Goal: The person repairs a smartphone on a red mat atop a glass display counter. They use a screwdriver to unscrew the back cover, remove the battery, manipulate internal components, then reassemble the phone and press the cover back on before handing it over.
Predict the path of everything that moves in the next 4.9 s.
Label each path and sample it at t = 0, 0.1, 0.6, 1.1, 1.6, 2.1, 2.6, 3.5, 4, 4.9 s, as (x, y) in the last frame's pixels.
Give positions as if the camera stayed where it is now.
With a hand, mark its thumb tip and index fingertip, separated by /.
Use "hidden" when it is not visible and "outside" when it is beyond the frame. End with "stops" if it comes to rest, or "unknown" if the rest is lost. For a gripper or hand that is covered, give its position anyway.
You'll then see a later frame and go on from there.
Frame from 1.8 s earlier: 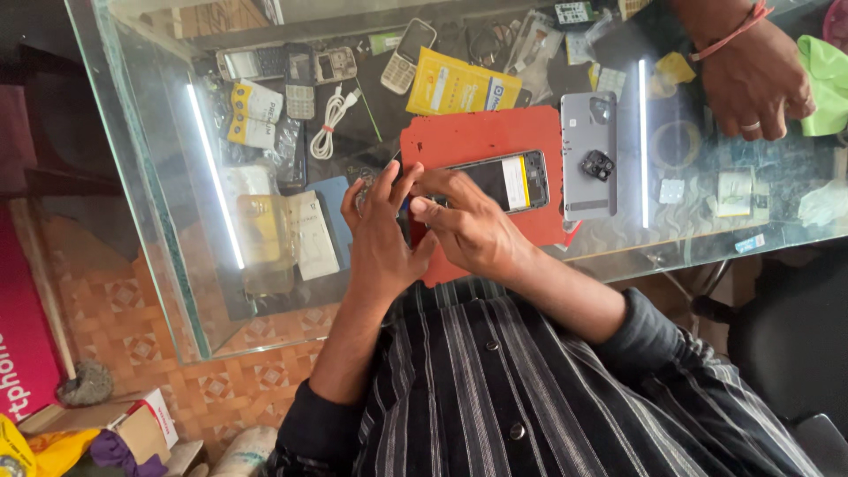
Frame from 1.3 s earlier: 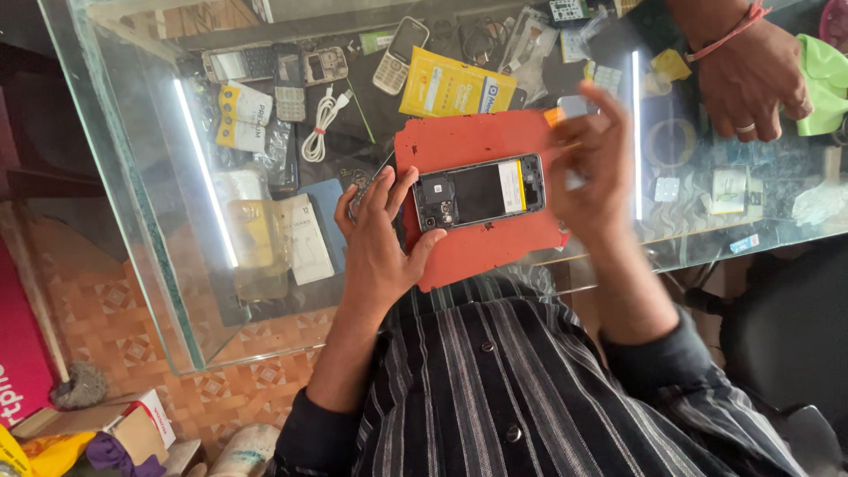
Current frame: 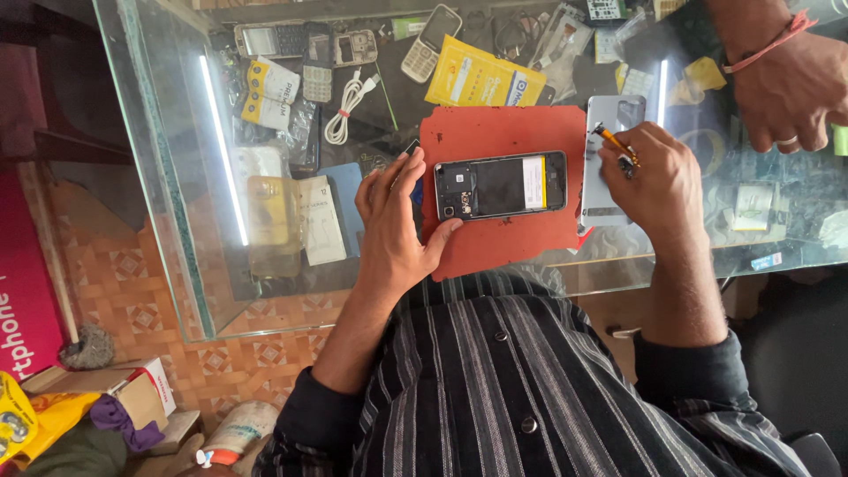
orange precision screwdriver: (615, 143) (609, 144) (595, 141) (608, 143) (589, 143) (560, 181) (479, 247) (514, 253) (510, 252) (577, 147)
left hand: (457, 222)/(418, 161) (458, 221)/(418, 162) (458, 221)/(418, 162) (449, 216)/(415, 168) (450, 217)/(416, 169) (473, 257)/(464, 248) (462, 268)/(460, 261) (468, 247)/(462, 240) (470, 245)/(468, 234) (506, 176)/(546, 152)
right hand: (605, 154)/(618, 150) (602, 157)/(614, 150) (602, 149)/(614, 142) (602, 154)/(614, 148) (598, 145)/(608, 140) (558, 194)/(561, 182) (477, 263)/(491, 255) (498, 262)/(543, 262) (495, 253)/(532, 254) (579, 154)/(607, 140)

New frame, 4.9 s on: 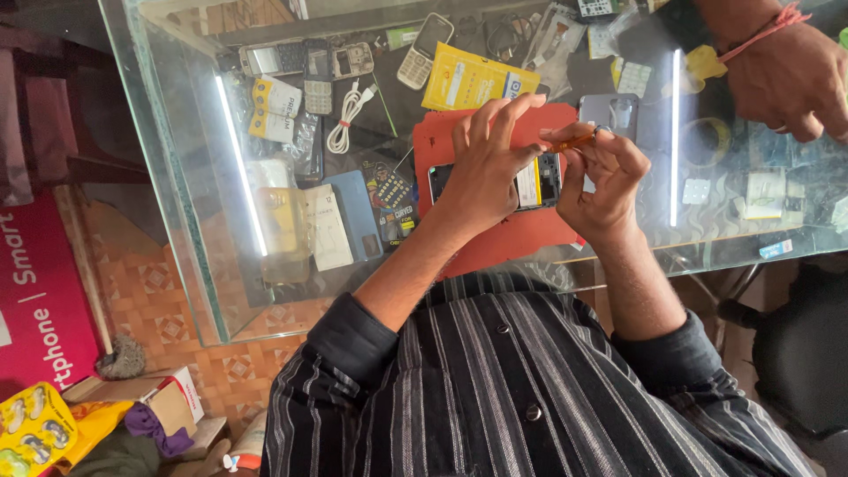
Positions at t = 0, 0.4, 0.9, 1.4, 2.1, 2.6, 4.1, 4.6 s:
orange precision screwdriver: (572, 143) (573, 146) (570, 138) (573, 132) (573, 140) (636, 149) (553, 136) (534, 125)
opened black smartphone: (494, 187) (494, 187) (494, 187) (494, 187) (494, 187) (484, 185) (435, 189) (435, 186)
red work mat: (498, 189) (498, 189) (498, 189) (498, 189) (498, 189) (492, 190) (456, 187) (457, 187)
grey phone back cover: (607, 154) (607, 154) (607, 154) (607, 154) (607, 154) (607, 154) (557, 135) (558, 133)
left hand: (506, 176)/(544, 150) (508, 175)/(545, 151) (530, 221)/(522, 148) (529, 216)/(523, 151) (532, 215)/(522, 147) (518, 221)/(511, 153) (479, 218)/(453, 155) (479, 212)/(452, 149)
right hand: (577, 150)/(600, 135) (577, 151)/(599, 144) (548, 152)/(595, 132) (548, 146)/(598, 127) (565, 135)/(610, 117) (618, 153)/(621, 153) (549, 137)/(555, 134) (543, 130)/(550, 121)

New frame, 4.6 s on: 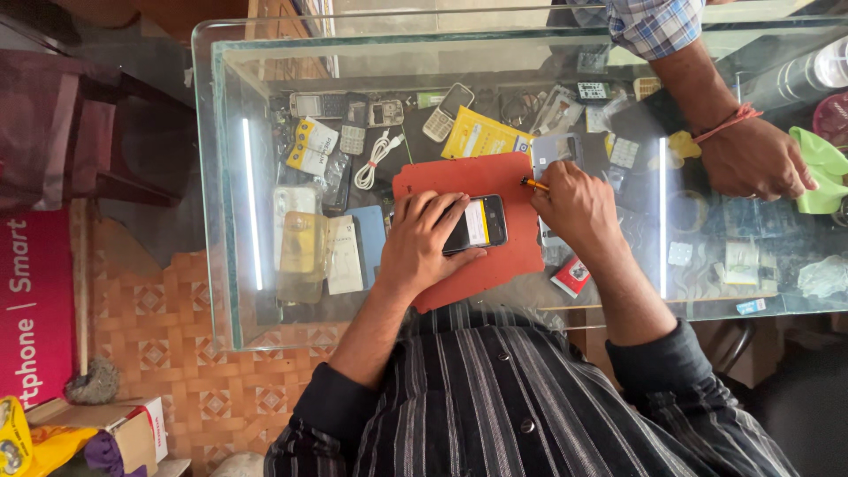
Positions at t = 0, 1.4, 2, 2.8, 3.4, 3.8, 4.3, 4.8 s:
orange precision screwdriver: (537, 184) (546, 243) (526, 253) (520, 215) (554, 210) (553, 229) (538, 237) (523, 208)
left hand: (485, 255)/(464, 197) (480, 263)/(479, 252) (487, 259)/(482, 250) (473, 232)/(489, 209) (478, 222)/(473, 220) (486, 237)/(465, 221) (493, 242)/(466, 226) (484, 229)/(494, 190)
right hand: (544, 190)/(551, 183) (535, 242)/(587, 224) (512, 259)/(553, 256) (518, 220)/(536, 208) (551, 220)/(579, 207) (547, 233)/(588, 226) (527, 244)/(565, 239) (526, 215)/(543, 206)

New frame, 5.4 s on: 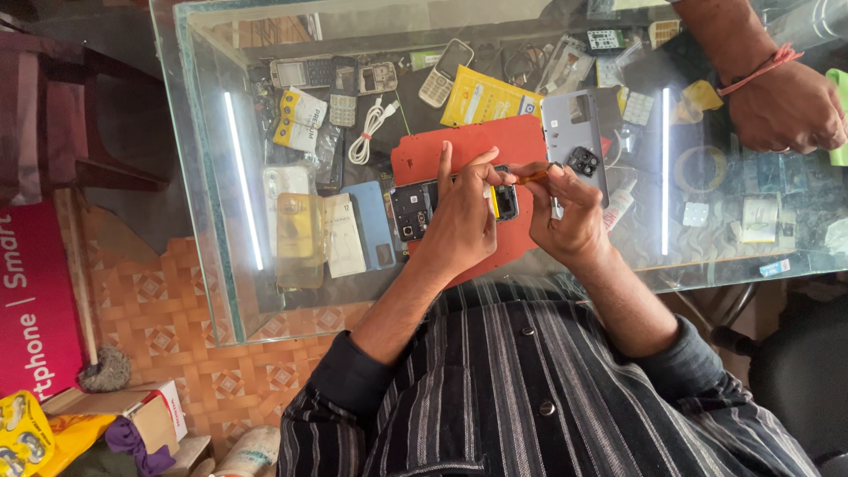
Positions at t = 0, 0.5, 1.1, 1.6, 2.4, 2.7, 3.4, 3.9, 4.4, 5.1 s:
orange precision screwdriver: (531, 176) (537, 171) (528, 174) (533, 178) (517, 175) (606, 119) (545, 150) (555, 148) (537, 148) (520, 235)
left hand: (486, 203)/(495, 172) (491, 199)/(492, 175) (490, 200)/(492, 185) (489, 200)/(491, 184) (489, 198)/(489, 184) (489, 200)/(486, 185) (489, 200)/(487, 185) (485, 199)/(486, 185) (485, 197)/(486, 179) (502, 251)/(504, 240)
right hand: (533, 182)/(551, 173) (521, 179)/(553, 165) (516, 185)/(549, 162) (509, 183)/(548, 165) (514, 179)/(538, 162) (586, 138)/(620, 94) (556, 155)/(560, 151) (553, 155)/(558, 149) (550, 155)/(563, 144) (515, 242)/(527, 239)

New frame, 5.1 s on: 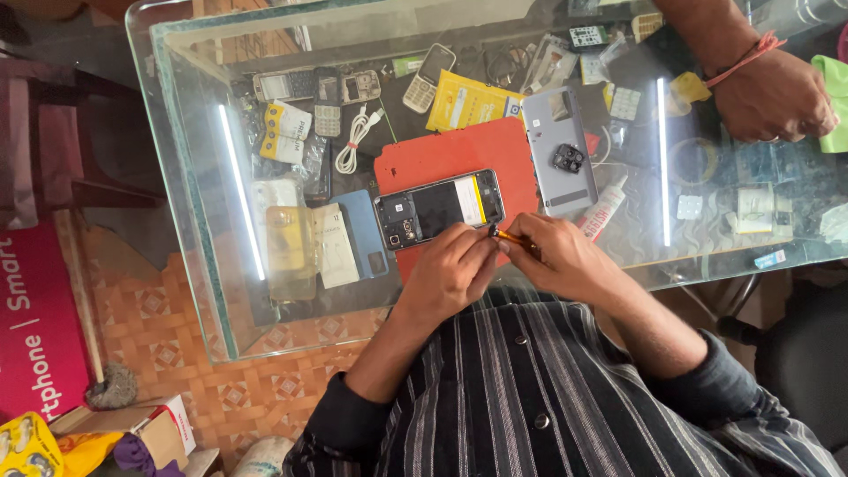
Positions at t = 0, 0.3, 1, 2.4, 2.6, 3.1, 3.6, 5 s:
orange precision screwdriver: (511, 237) (547, 205) (540, 245) (527, 216) (524, 211) (515, 211) hidden (600, 162)
left hand: (494, 254)/(494, 243) (488, 251)/(487, 243) (496, 250)/(492, 243) (498, 228)/(489, 203) (499, 225)/(480, 192) (496, 225)/(472, 187) stops
right hand: (507, 244)/(518, 240) (540, 219)/(545, 200) (526, 252)/(575, 250) (506, 222)/(528, 201) (506, 219)/(538, 199) (504, 220)/(535, 208) (500, 226)/(526, 208) (578, 173)/(589, 164)

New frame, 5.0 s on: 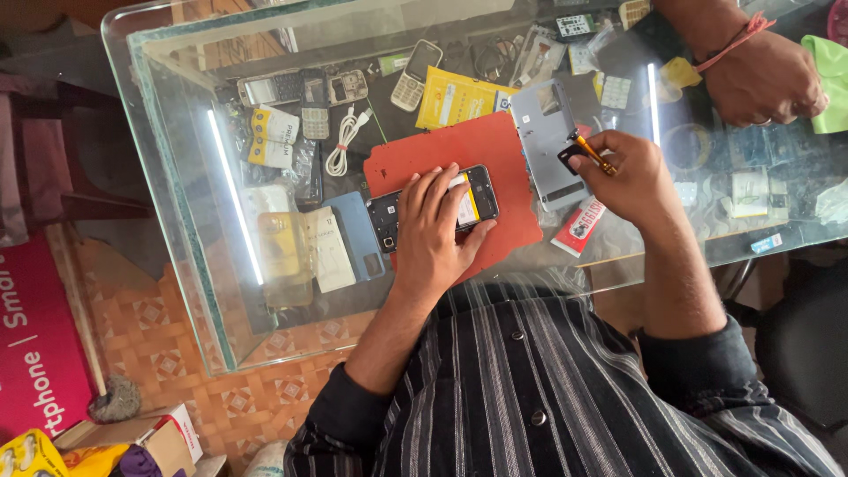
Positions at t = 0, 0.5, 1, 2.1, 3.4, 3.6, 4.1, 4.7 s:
orange precision screwdriver: (592, 152) (559, 180) (549, 179) (536, 232) (506, 214) (505, 213) (507, 212) (493, 221)
black camera lens cover: (572, 158) (540, 190) (529, 186) (519, 173) stops
left hand: (491, 223)/(464, 185) (518, 215)/(510, 187) (509, 188)/(504, 182) (490, 236)/(476, 231) (493, 231)/(476, 216) (493, 234)/(480, 215) (484, 224)/(473, 207) (481, 219)/(464, 191)
right hand: (571, 164)/(582, 155) (549, 192)/(554, 183) (532, 190)/(540, 184) (523, 240)/(579, 234) (506, 217)/(525, 216) (506, 217)/(523, 216) (505, 218)/(526, 212) (492, 230)/(508, 215)

